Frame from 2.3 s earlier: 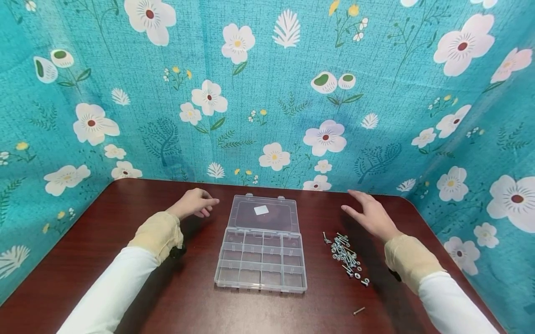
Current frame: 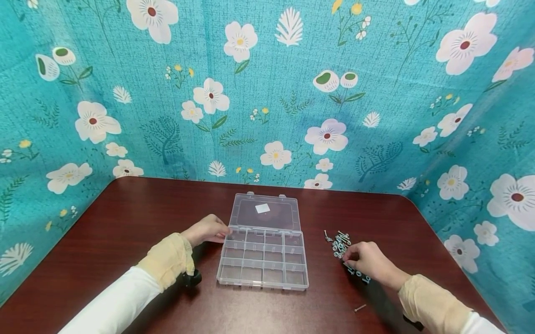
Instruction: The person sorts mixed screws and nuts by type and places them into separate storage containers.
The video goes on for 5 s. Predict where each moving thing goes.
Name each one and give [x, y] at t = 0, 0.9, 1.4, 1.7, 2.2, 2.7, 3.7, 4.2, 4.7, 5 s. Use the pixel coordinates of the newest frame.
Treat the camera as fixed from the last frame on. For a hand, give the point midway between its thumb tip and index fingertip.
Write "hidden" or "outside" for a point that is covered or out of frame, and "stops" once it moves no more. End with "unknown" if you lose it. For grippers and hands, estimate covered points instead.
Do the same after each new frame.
silver screw: hidden [342, 265] [323, 242] [307, 236] [296, 236] [294, 249] stops
right hand: [350, 263] [348, 267] [329, 245] [312, 236] [302, 236] [318, 243] [347, 260] [348, 262] [345, 258] [337, 252]

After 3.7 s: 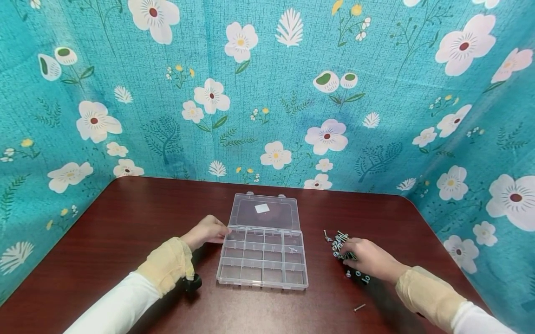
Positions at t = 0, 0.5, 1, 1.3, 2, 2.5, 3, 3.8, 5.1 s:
silver screw: hidden hidden [337, 243] [329, 245] [292, 234] [294, 244] stops
silver screw: hidden hidden hidden hidden hidden hidden hidden [335, 242] [301, 230]
right hand: [347, 260] [347, 261] [344, 258] [337, 251] [299, 236] [310, 230] [338, 239] [344, 243] [308, 231]

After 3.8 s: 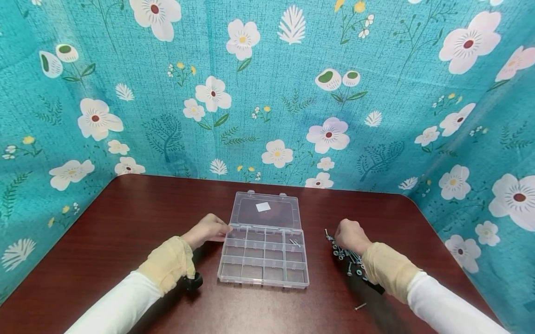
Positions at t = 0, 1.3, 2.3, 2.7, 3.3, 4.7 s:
silver screw: [336, 241] [302, 229] [293, 241] [293, 241] [293, 241] hidden
silver screw: [326, 232] [326, 232] [326, 232] [326, 232] [326, 232] [298, 228]
right hand: [346, 242] [310, 230] [322, 221] [329, 227] [330, 232] [306, 229]

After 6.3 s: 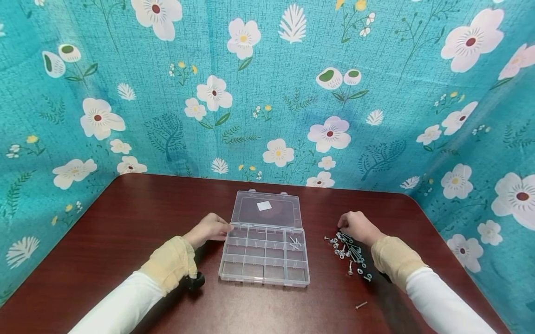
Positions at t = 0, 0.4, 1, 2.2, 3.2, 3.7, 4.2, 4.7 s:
silver screw: hidden hidden [335, 229] [296, 229] hidden hidden hidden hidden

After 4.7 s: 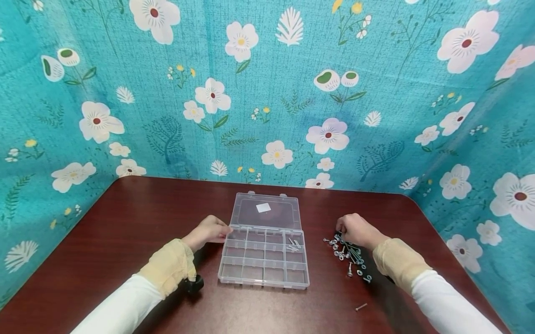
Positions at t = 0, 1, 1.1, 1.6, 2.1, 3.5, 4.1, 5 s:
silver screw: [339, 232] [301, 235] [299, 234] hidden hidden hidden hidden hidden
silver screw: hidden hidden hidden hidden [337, 236] [313, 233] [302, 232] hidden
right hand: [345, 235] [306, 236] [305, 235] [326, 228] [343, 237] [319, 234] [308, 232] [343, 224]

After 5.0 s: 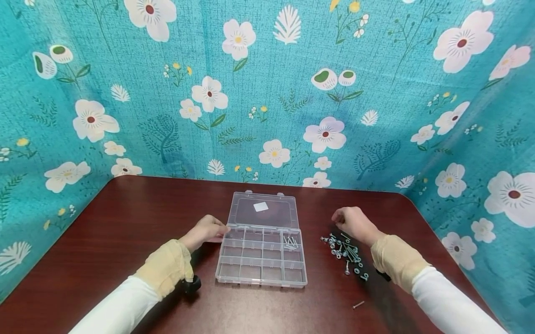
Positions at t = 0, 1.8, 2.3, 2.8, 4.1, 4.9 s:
silver screw: hidden [312, 232] [298, 230] hidden hidden hidden
right hand: [340, 223] [318, 234] [303, 230] [311, 234] [355, 248] [354, 251]

